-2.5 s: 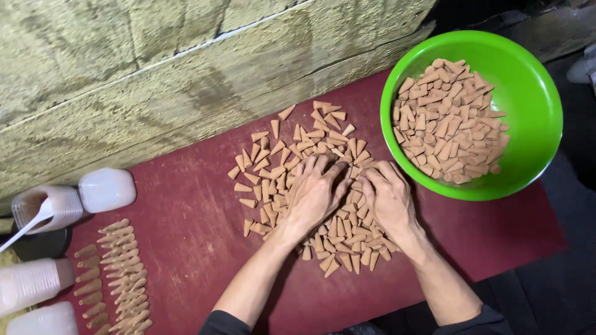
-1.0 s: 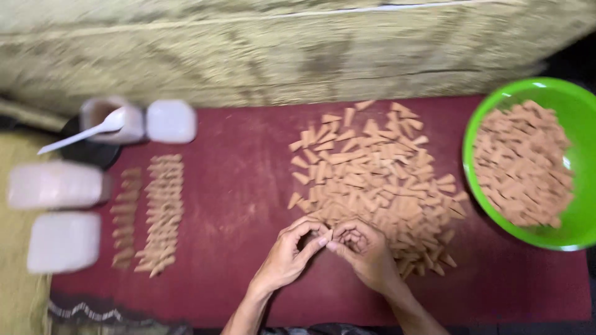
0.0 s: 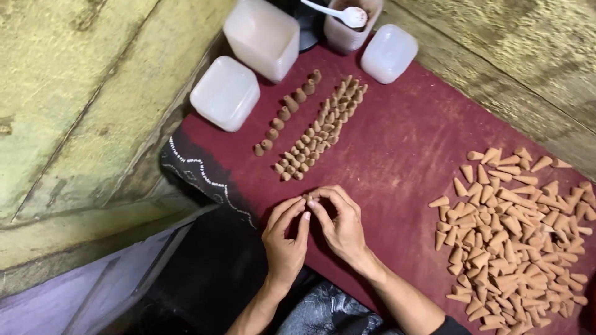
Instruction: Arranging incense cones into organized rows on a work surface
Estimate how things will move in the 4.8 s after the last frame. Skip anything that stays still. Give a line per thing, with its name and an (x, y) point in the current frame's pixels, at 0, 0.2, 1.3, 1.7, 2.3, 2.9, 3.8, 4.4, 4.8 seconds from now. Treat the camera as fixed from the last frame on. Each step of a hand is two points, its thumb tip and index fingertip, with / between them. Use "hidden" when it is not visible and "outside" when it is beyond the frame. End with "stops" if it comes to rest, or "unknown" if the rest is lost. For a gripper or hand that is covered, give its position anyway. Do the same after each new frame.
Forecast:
small tan incense cone: (309, 199) (294, 186) (297, 180) stops
small tan incense cone: hidden hidden hidden hidden hidden (566, 233) (566, 237) (450, 247) (366, 233)
left hand: (305, 211)/(304, 200) (293, 206)/(290, 190) (293, 206)/(290, 185) (293, 206)/(291, 186) (409, 220)/(408, 214) (558, 240)/(559, 229) (565, 244)/(561, 237) (446, 252)/(447, 246) (363, 240)/(361, 230)
right hand: (311, 200)/(310, 195) (297, 189)/(297, 183) (297, 183)/(301, 178) (299, 184)/(304, 184) (435, 229)/(442, 227) (562, 250)/(574, 248) (571, 265)/(577, 260) (460, 256)/(459, 245) (373, 242)/(371, 231)

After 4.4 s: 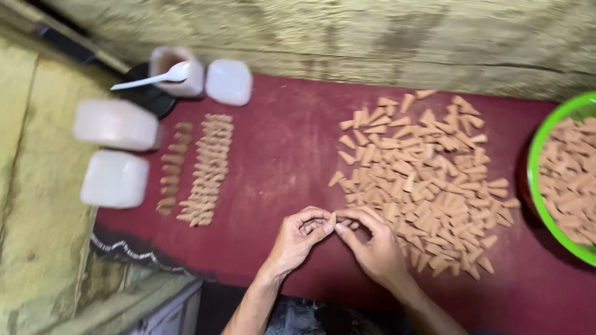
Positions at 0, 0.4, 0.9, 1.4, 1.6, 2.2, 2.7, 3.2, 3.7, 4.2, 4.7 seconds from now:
small tan incense cone: (332, 221) (264, 241) (198, 256) (178, 253) (172, 248) (180, 228) stops
left hand: (334, 226)/(336, 220) (266, 249)/(266, 240) (204, 261)/(204, 253) (186, 258)/(178, 250) (176, 250)/(162, 243) (181, 229)/(170, 228) (185, 227)/(174, 222) (185, 227)/(177, 223) (187, 228)/(174, 223) (184, 227)/(173, 223) (189, 228)/(171, 223)
right hand: (338, 225)/(336, 216) (259, 250)/(255, 241) (181, 266)/(179, 259) (161, 261)/(162, 254) (162, 252)/(162, 249) (168, 218)/(166, 214) (212, 242)/(210, 240) (212, 239)/(211, 238) stops

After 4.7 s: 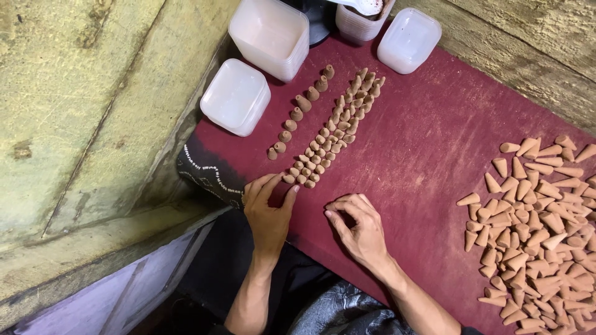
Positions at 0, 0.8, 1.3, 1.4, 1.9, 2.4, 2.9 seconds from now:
small tan incense cone: hidden hidden (577, 251) (571, 247) (585, 262) (512, 266) (411, 241)
left hand: (298, 186)/(283, 173) (453, 233)/(448, 235) (569, 256)/(572, 250) (562, 253)/(565, 247) (580, 268)/(594, 264) (515, 272)/(527, 261) (415, 248)/(420, 242)
right hand: (326, 210)/(327, 210) (493, 250)/(495, 248) (566, 262)/(577, 260) (558, 255)/(565, 255) (566, 268)/(579, 261) (494, 267)/(503, 257) (410, 249)/(412, 240)

